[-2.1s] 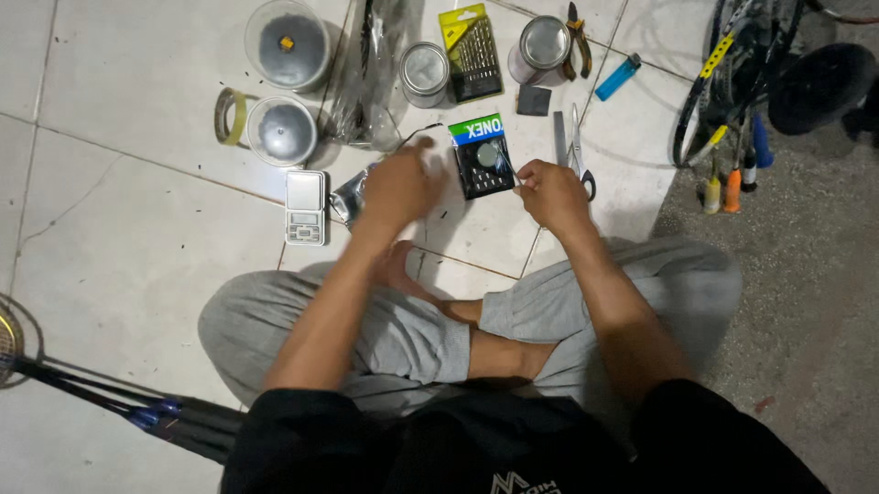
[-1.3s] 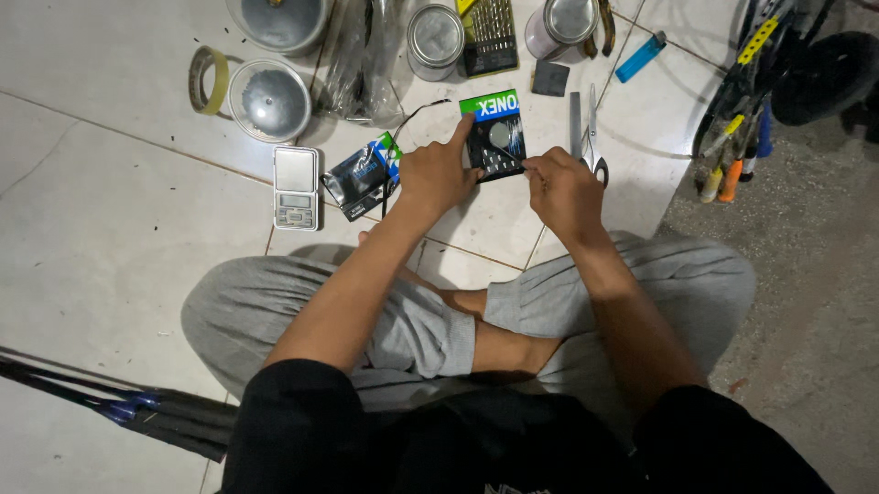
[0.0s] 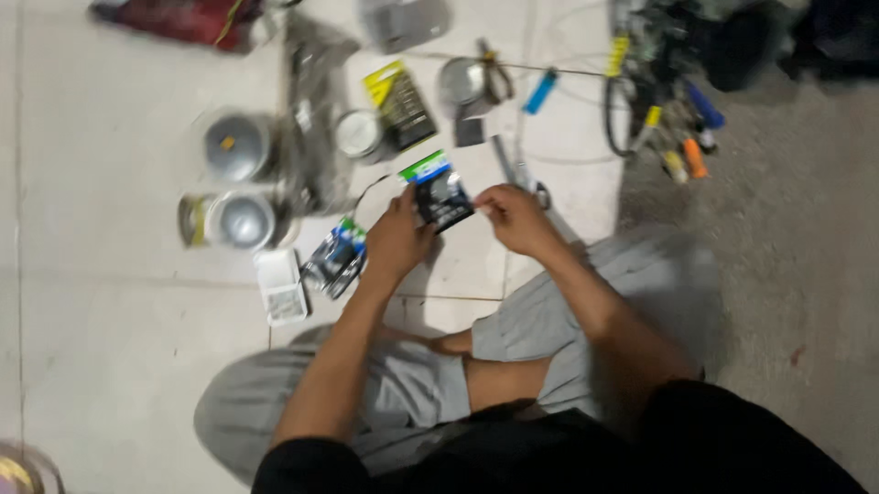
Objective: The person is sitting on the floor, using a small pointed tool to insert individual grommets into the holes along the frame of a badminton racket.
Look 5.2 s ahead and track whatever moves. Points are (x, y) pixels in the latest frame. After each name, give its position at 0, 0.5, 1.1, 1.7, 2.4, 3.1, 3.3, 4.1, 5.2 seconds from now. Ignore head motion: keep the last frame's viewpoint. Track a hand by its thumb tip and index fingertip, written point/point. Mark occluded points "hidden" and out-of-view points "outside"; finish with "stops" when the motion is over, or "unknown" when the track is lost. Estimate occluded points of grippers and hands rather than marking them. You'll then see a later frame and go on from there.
black and yellow unstrung badminton racket: (650, 118) (650, 118) (650, 118) (683, 147) (627, 241) (613, 228) (607, 226) stops
thin pointed metal tool: (467, 204) (502, 185) (694, 110) (744, 205) (541, 342) (469, 290) (439, 279) (448, 291) (423, 269)
left hand: (433, 226)/(413, 182) (383, 192)/(392, 171) (598, 55)/(595, 52) (590, 174)/(571, 231) (465, 331)/(425, 367) (402, 309)/(403, 339) (397, 294)/(400, 329) (398, 296)/(399, 334) (394, 283)/(395, 320)
right hand: (484, 207)/(476, 204) (510, 196)/(508, 185) (692, 133)/(700, 122) (753, 223)/(758, 215) (554, 342)/(563, 352) (483, 298)/(485, 297) (454, 283)/(453, 282) (470, 301)/(462, 293) (439, 269)/(431, 268)

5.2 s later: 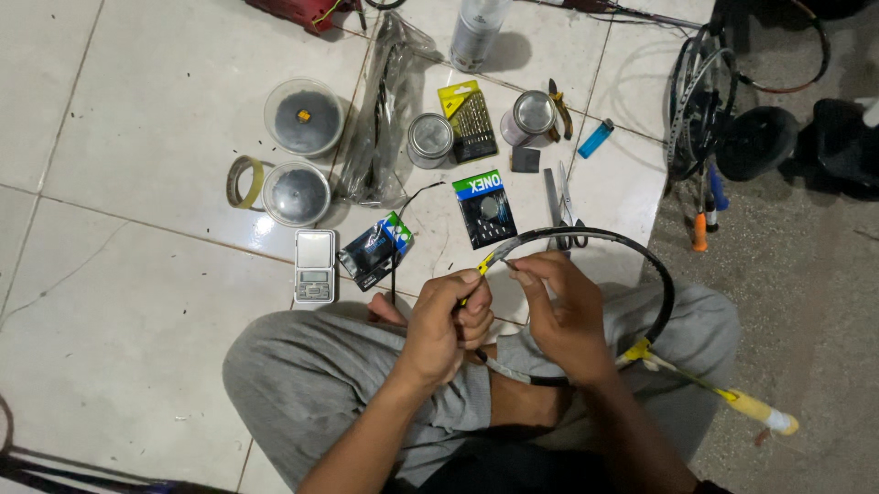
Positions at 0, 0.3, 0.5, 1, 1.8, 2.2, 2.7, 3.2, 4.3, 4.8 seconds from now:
black and yellow unstrung badminton racket: (652, 262) (652, 260) (654, 260) (673, 164) (687, 188) (674, 179) (670, 164) (670, 164) (701, 243) (767, 236)
thin pointed metal tool: (508, 265) (515, 276) (539, 295) (516, 278) (475, 250) (477, 268) (482, 258) (475, 250) (574, 219) (623, 205)
left hand: (478, 273)/(472, 309) (475, 270)/(467, 307) (467, 273)/(455, 304) (413, 259)/(413, 292) (444, 290)/(444, 328) (443, 290)/(445, 329) (442, 296)/(446, 333) (442, 294)/(445, 331) (479, 281)/(474, 314) (604, 393)/(577, 340)
right hand: (524, 268)/(517, 265) (541, 278)/(525, 279) (566, 313)/(554, 304) (637, 368)/(624, 363) (552, 255)/(503, 252) (542, 263)/(508, 262) (523, 255)/(503, 258) (524, 251)/(506, 249) (559, 216)/(566, 215) (598, 199)/(614, 216)

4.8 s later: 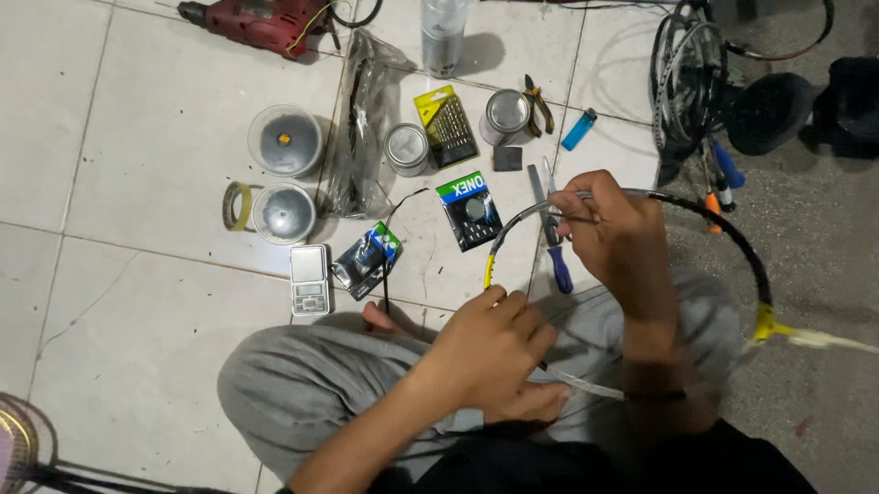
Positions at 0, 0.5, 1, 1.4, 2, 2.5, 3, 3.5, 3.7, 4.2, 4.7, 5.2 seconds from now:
black and yellow unstrung badminton racket: (714, 220) (716, 159) (530, 155) (505, 131) (423, 96) (411, 94) (491, 97) (475, 99) (475, 98) (375, 103) (609, 186) (642, 138)
thin pointed metal tool: (571, 199) (536, 235) (493, 252) (478, 259) (476, 256) (477, 262) (483, 254) (485, 254) (470, 263) (482, 251) (476, 266) (468, 264)
left hand: (567, 388)/(542, 337) (577, 363)/(530, 341) (412, 293)/(423, 316) (382, 289)/(414, 310) (348, 284)/(391, 309) (341, 278)/(386, 306) (298, 258)/(361, 294) (281, 258)/(346, 291) (282, 257)/(348, 292) (337, 281)/(396, 315) (442, 336)/(441, 337) (493, 385)/(459, 352)
right hand: (546, 196)/(565, 211) (553, 243)/(573, 176) (521, 270)/(503, 269) (511, 277)/(490, 271) (510, 271)/(492, 268) (508, 277)/(494, 273) (511, 269)/(498, 266) (513, 266)/(500, 263) (507, 281)/(491, 277) (511, 266)/(498, 261) (515, 282)/(497, 280) (510, 286)/(492, 282)

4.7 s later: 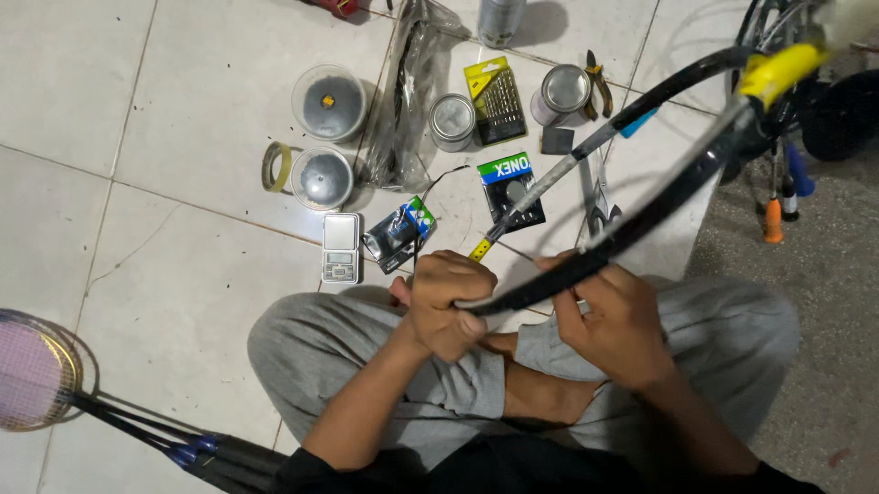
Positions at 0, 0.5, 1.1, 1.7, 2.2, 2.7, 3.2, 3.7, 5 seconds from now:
black and yellow unstrung badminton racket: (687, 178) (743, 125) (778, 187) (778, 184) (772, 153) (735, 207) (582, 129) (445, 50) (484, 89)
thin pointed metal tool: (518, 252) (510, 250) (509, 251) (529, 242) (531, 238) (533, 235) (535, 240) (513, 245) (514, 254)
left hand: (479, 324)/(473, 323) (532, 383)/(494, 342) (556, 419)/(500, 349) (547, 375)/(515, 362) (532, 403)/(491, 351) (492, 356)/(470, 332) (436, 318)/(453, 315) (385, 282)/(420, 303) (393, 302)/(442, 314)
right hand: (558, 274)/(539, 270) (553, 277)/(534, 271) (561, 281)/(538, 266) (566, 269)/(551, 255) (567, 259)/(549, 249) (562, 254)/(546, 248) (562, 248)/(545, 252) (549, 260)/(534, 258) (550, 266)/(535, 266)

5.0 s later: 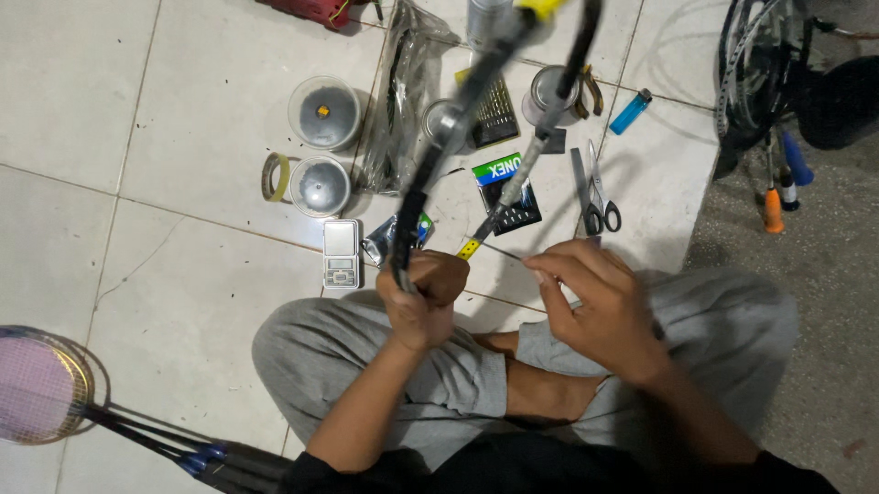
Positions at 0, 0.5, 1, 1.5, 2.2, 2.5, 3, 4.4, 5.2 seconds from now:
black and yellow unstrung badminton racket: (467, 96) (494, 62) (523, 62) (533, 69) (442, 36) (431, 45) (424, 41) (669, 141) (874, 372)
thin pointed metal tool: (505, 254) (519, 235) (517, 231) (522, 240) (512, 260) (512, 265) (503, 266) hidden hidden
left hand: (387, 303)/(437, 315) (340, 258)/(403, 291) (359, 272)/(419, 304) (335, 254)/(399, 293) (300, 227)/(355, 270) (301, 227)/(353, 272) (296, 229)/(346, 274) (487, 163)/(509, 185) (564, 306)/(568, 340)
right hand: (541, 264)/(526, 265) (548, 249)/(534, 246) (552, 246)/(535, 245) (553, 253)/(538, 249) (545, 274)/(532, 270) (536, 280)/(524, 277) (533, 278)/(522, 275) (545, 338)/(571, 337) (854, 265)/(803, 282)

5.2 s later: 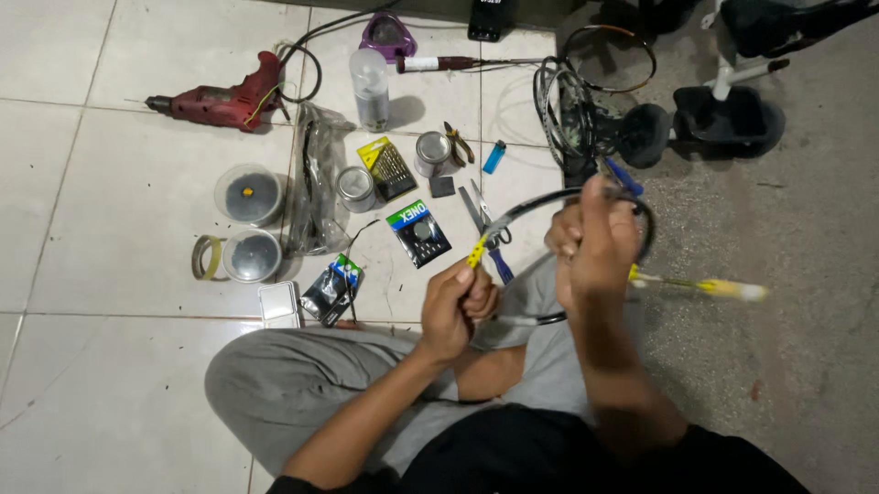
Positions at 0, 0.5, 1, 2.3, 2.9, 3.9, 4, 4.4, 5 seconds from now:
black and yellow unstrung badminton racket: (640, 240) (559, 212) (561, 206) (503, 242) stops
thin pointed metal tool: hidden (473, 263) (469, 262) (511, 300) (501, 302) (486, 302) (480, 303) (486, 305) (475, 304)
left hand: (469, 269)/(481, 297) (418, 272)/(423, 306) (426, 291)/(432, 323) (446, 318)/(438, 338) (447, 319)/(442, 340) (446, 315)/(447, 335) stops
right hand: (602, 180)/(588, 199) (493, 262)/(484, 259) (500, 263)/(493, 266) (571, 338)/(541, 308) (553, 329)/(529, 312) (555, 346)/(520, 310) (547, 333)/(510, 313) (553, 331)/(518, 316) (536, 335)/(511, 313)

